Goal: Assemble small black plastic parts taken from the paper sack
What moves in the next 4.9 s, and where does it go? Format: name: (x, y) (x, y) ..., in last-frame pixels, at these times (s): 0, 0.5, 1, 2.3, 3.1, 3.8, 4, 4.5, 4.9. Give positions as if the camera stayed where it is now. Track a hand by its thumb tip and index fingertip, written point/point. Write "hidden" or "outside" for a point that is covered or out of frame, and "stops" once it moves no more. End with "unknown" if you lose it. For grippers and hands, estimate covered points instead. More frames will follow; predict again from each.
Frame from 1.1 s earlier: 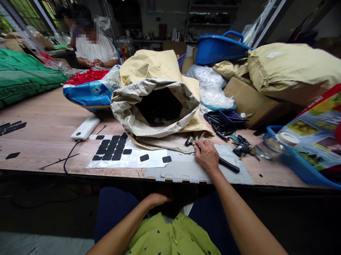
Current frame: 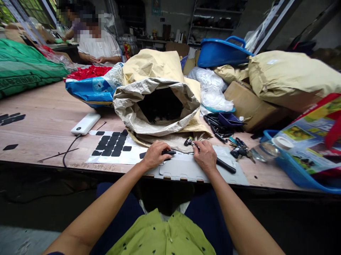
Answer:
small hammer with black handle: (210, 157) (207, 160) (192, 171) (205, 154) stops
long black plastic part: hidden hidden hidden hidden hidden hidden hidden (158, 126) (171, 146)
left hand: (172, 155)/(170, 151) (171, 156)/(170, 151) (172, 156)/(168, 153) (170, 156)/(169, 151) (172, 192)/(172, 188) (155, 107)/(150, 103) (162, 115)/(160, 111) (157, 123)/(158, 117) (171, 146)/(174, 142)
right hand: (195, 146)/(193, 143) (193, 144)/(189, 142) (176, 154)/(172, 150) (191, 143)/(190, 141) stops

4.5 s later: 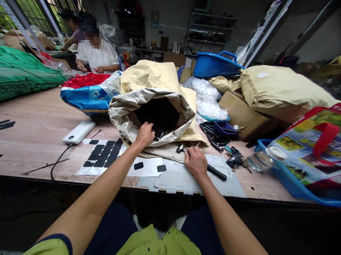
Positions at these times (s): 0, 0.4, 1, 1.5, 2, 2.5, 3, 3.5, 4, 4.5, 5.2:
small hammer with black handle: (202, 163) (201, 163) (202, 165) (186, 180) (196, 177) (202, 165) (202, 166) (202, 166) (202, 165) (202, 166) (201, 169)
long black plastic part: (155, 135) (167, 157) (163, 161) (161, 162) (163, 161) (164, 162) (169, 174) hidden hidden hidden hidden
long black plastic part: hidden hidden hidden hidden hidden hidden hidden hidden hidden (157, 144) (165, 162)
left hand: (153, 131)/(154, 126) (167, 156)/(169, 151) (166, 163)/(167, 160) (165, 164)/(167, 161) (165, 164)/(166, 161) (165, 167)/(166, 160) (172, 181)/(174, 176) unknown
right hand: (187, 153)/(186, 151) (187, 153)/(186, 151) (186, 152)/(184, 150) (174, 164)/(170, 156) (181, 161)/(177, 154) (187, 155)/(184, 151) stops

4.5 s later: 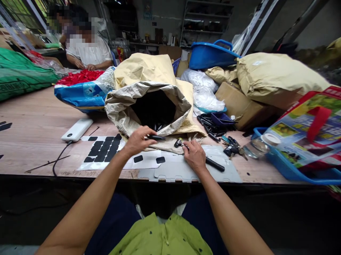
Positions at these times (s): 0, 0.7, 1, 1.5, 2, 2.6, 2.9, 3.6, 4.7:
small hammer with black handle: (200, 156) (199, 158) (188, 167) (190, 167) (199, 157) stops
long black plastic part: (155, 137) (164, 154) (163, 154) (164, 154) (164, 154) (164, 154) (174, 210) hidden hidden
left hand: (156, 141)/(157, 136) (166, 157)/(165, 153) (166, 157)/(165, 152) (166, 157)/(164, 153) (165, 157)/(163, 153) (165, 159)/(165, 155) (171, 210)/(174, 203) (168, 151)/(168, 155) (166, 157)/(164, 153)
right hand: (185, 147)/(183, 144) (184, 146)/(181, 142) (174, 153)/(170, 149) (174, 154)/(170, 147) (183, 145)/(180, 141) (183, 146)/(182, 143) stops

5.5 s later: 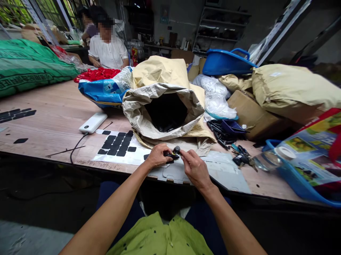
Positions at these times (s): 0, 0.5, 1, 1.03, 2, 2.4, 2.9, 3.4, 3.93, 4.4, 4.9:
small hammer with black handle: (197, 171) (207, 164) (206, 160) (206, 161) (206, 160) (206, 161) (206, 160) (206, 160) (200, 169) (200, 174) (208, 161)
long black plastic part: hidden hidden hidden hidden hidden (169, 129) (178, 146) (173, 155) stops
left hand: (171, 158)/(172, 155) (171, 158)/(172, 155) (172, 159)/(173, 154) (172, 159)/(173, 154) (172, 215)/(175, 209) (170, 128)/(169, 127) (176, 147)/(176, 143) (173, 158)/(173, 154) stops
right hand: (184, 156)/(179, 149) (192, 151)/(188, 145) (191, 150)/(189, 146) (191, 150)/(189, 146) (191, 150)/(190, 147) (191, 150)/(190, 147) (191, 150)/(190, 147) (192, 150)/(190, 146) (183, 154)/(179, 148) (185, 157)/(180, 151) (193, 149)/(190, 146)

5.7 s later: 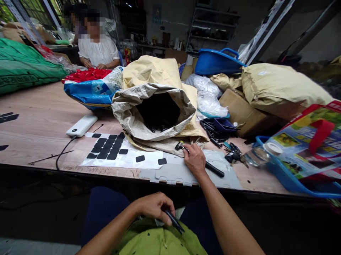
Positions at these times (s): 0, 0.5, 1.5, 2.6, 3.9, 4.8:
small hammer with black handle: (200, 160) (200, 160) (200, 160) (189, 170) (199, 159) (199, 159)
long black plastic part: hidden hidden (150, 121) (163, 153) (163, 156) hidden
right hand: (185, 150)/(184, 146) (186, 150)/(184, 146) (185, 149)/(184, 146) (175, 155)/(170, 149) (184, 149)/(182, 145) (184, 149)/(183, 145)

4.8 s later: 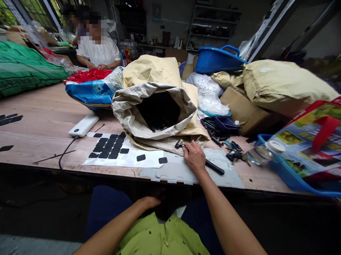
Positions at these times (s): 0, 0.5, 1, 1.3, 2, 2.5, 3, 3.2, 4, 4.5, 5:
small hammer with black handle: (200, 158) (200, 158) (200, 158) (200, 158) (193, 166) (192, 170) (200, 160) stops
long black plastic part: hidden hidden (153, 123) (165, 154) (163, 154) (164, 155) (164, 155) (164, 155) hidden hidden hidden
right hand: (185, 148)/(184, 145) (185, 148)/(184, 145) (185, 148)/(184, 145) (185, 148)/(184, 146) (177, 152)/(173, 147) (178, 155)/(174, 149) (185, 149)/(182, 145) stops

